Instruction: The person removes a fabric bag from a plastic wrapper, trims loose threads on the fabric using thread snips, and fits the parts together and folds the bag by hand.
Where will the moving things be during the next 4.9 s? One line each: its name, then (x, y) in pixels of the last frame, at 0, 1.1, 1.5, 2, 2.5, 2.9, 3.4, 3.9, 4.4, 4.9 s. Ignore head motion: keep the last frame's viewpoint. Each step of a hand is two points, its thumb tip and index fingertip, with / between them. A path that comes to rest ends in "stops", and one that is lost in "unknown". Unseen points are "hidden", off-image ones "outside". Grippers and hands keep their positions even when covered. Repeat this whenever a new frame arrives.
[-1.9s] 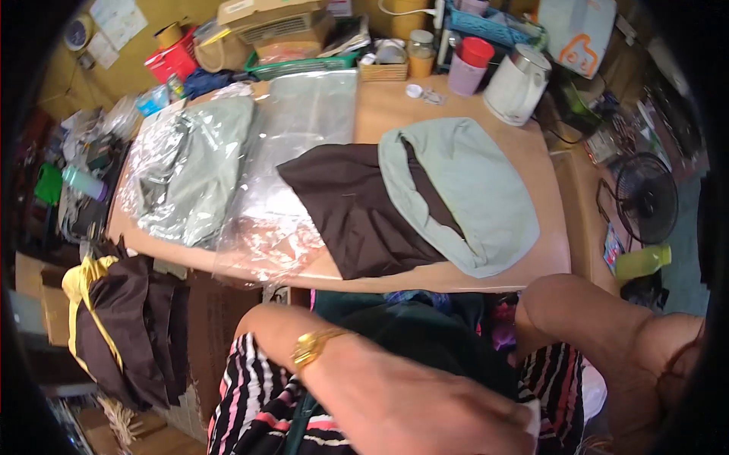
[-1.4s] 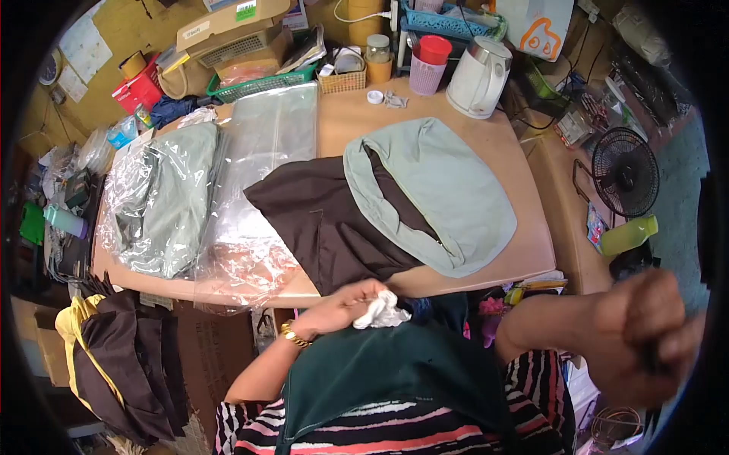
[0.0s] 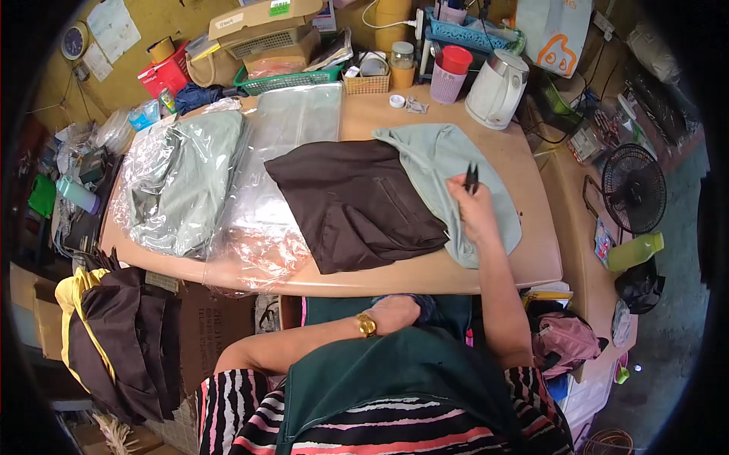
sage green fabric bag with dark brown lining: (399, 199) (394, 199) (379, 184) (372, 182) (370, 171) (371, 172) (368, 203) (381, 204) (404, 221) (419, 220)
black thread snips: (472, 181) (378, 219) (399, 197) (389, 215) (365, 193) (385, 201) (519, 184) (388, 170) (415, 207) (434, 193)
left hand: (408, 319)/(405, 320) (343, 213)/(331, 204) (272, 189)/(276, 186) (335, 205)/(346, 206) (336, 192)/(347, 197) (337, 204)/(347, 216) (256, 294)/(252, 295) (425, 266)/(419, 224) (323, 152)/(312, 143) (409, 194)/(404, 190)
right hand: (445, 184)/(448, 190) (373, 221)/(377, 210) (369, 212)/(376, 211) (368, 218)/(373, 209) (376, 209)/(372, 187) (383, 203)/(386, 182) (503, 176)/(505, 176) (385, 166)/(387, 166) (412, 212)/(414, 202) (439, 200)/(438, 188)

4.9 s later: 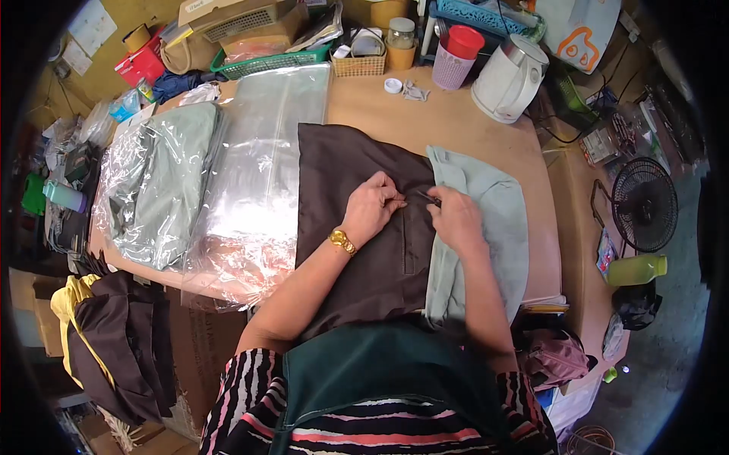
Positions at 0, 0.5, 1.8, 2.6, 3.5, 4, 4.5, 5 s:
sage green fabric bag with dark brown lining: (410, 239) (413, 231) (393, 261) (387, 273) (386, 285) (394, 272) (397, 283) (396, 274)
black thread snips: (431, 200) (422, 202) (423, 176) (407, 177) (369, 187) (422, 186) (419, 190) (414, 192)
left hand: (401, 202)/(396, 196) (356, 160)/(360, 170) (251, 136)/(267, 137) (312, 165)/(326, 181) (325, 172)/(335, 184) (258, 170)/(257, 148) (360, 195)/(364, 190) (282, 168)/(292, 175)
right hand: (435, 209)/(435, 195) (417, 207)/(425, 194) (388, 174)/(406, 185) (383, 178)/(403, 152) (383, 198)/(385, 182) (379, 184)/(398, 183) (375, 186)/(386, 184) (371, 204)/(392, 199)

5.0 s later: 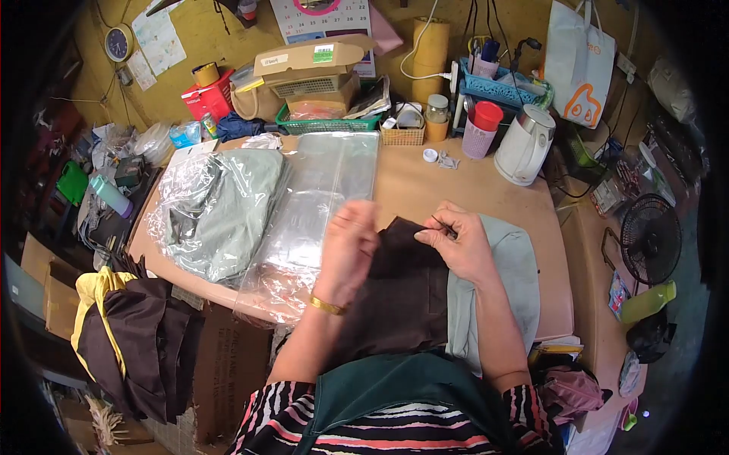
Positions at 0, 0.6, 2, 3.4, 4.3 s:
sage green fabric bag with dark brown lining: (433, 290) (433, 293) (433, 293) (441, 278) (475, 257)
black thread snips: (448, 230) (449, 231) (430, 220) hidden hidden
left hand: (360, 206)/(365, 212) (402, 230)/(406, 221) (409, 240)/(410, 236) (377, 230)/(370, 235) (414, 264)/(392, 270)
right hand: (418, 238)/(432, 235) (416, 232)/(425, 227) (423, 232)/(429, 229) (436, 264)/(424, 241) (433, 246)/(427, 226)

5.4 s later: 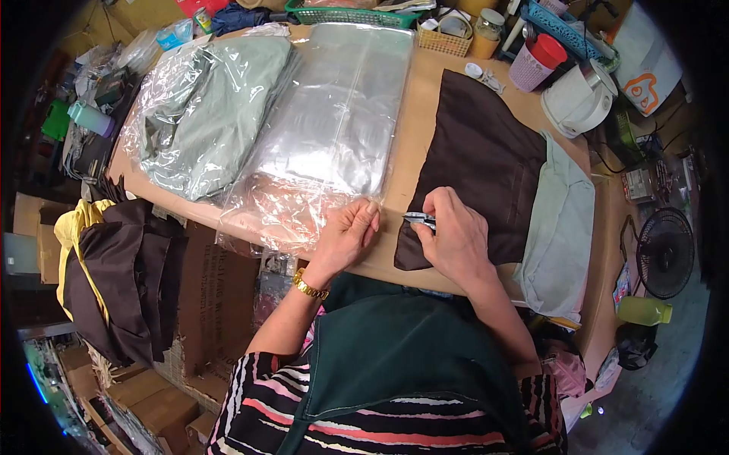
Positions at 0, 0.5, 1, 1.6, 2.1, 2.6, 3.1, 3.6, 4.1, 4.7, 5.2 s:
black thread snips: (419, 218) (439, 227) (452, 235) (423, 200) (457, 176) (426, 192) hidden hidden hidden hidden hidden
left hand: (371, 203)/(373, 229) (340, 293)/(337, 297) (419, 197)/(409, 190) (392, 187)/(394, 197) (407, 188)/(405, 199) (401, 181)/(397, 196) (407, 179)/(397, 186) (400, 168)/(397, 184) (385, 221)/(365, 237) (420, 223)/(411, 228) (410, 224)/(411, 217)
right hand: (422, 226)/(432, 209) (437, 235)/(438, 204) (440, 240)/(446, 218) (424, 207)/(430, 190) (447, 172)/(460, 164) (424, 196)/(436, 185) (430, 170)/(446, 158) (453, 157)/(461, 152) (467, 136)/(475, 137) (434, 194)/(441, 193) (458, 165)/(467, 177)

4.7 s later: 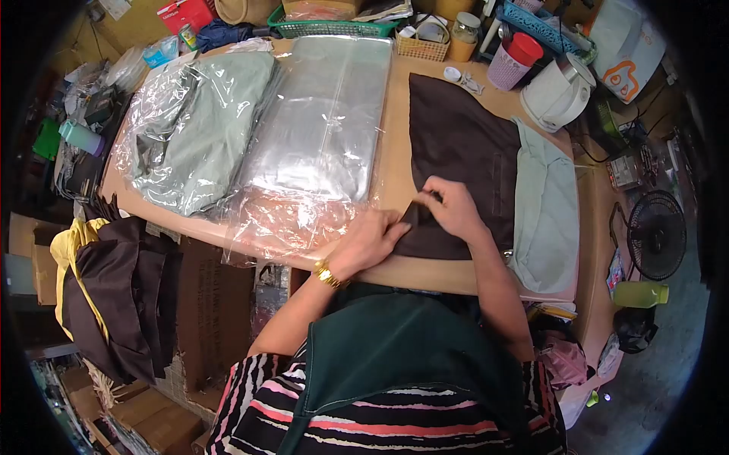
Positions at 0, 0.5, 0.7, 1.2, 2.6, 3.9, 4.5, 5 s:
sage green fabric bag with dark brown lining: (492, 184) (495, 185) (500, 184) (491, 184) (388, 141) (402, 183) (419, 106) (414, 239)
left hand: (406, 225)/(398, 231) (396, 227)/(397, 220) (373, 212)/(376, 221) (370, 211)/(383, 202) (413, 241)/(435, 217) (423, 170)/(425, 162) (438, 191)/(438, 175) (397, 213)/(374, 201)
right hand: (418, 196)/(425, 195) (439, 167)/(449, 177) (455, 161)/(462, 176) (423, 186)/(424, 191) (520, 162)/(507, 154) (462, 259)/(471, 251) (477, 117)/(472, 93) (496, 223)/(501, 215)

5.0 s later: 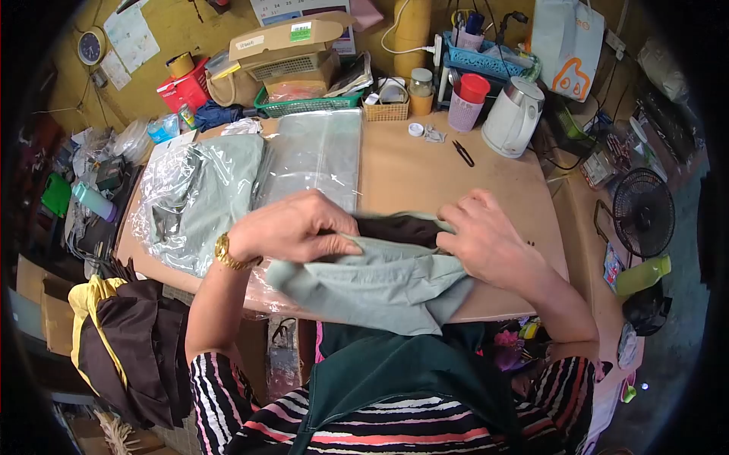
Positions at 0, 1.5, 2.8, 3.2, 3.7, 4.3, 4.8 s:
sage green fabric bag with dark brown lining: (376, 271) (400, 294) (428, 220) (440, 223) stops
left hand: (354, 252)/(340, 247) (319, 263)/(338, 244) (449, 229)/(443, 231) (401, 266)/(400, 255) (395, 282)/(389, 279) (387, 276)/(385, 266) (398, 281)/(395, 270)
right hand: (447, 248)/(450, 241) (510, 287)/(514, 262) (417, 288)/(428, 260) (472, 265)/(474, 248) (410, 281)/(416, 277) (405, 288)/(404, 277) (414, 281)/(412, 272)

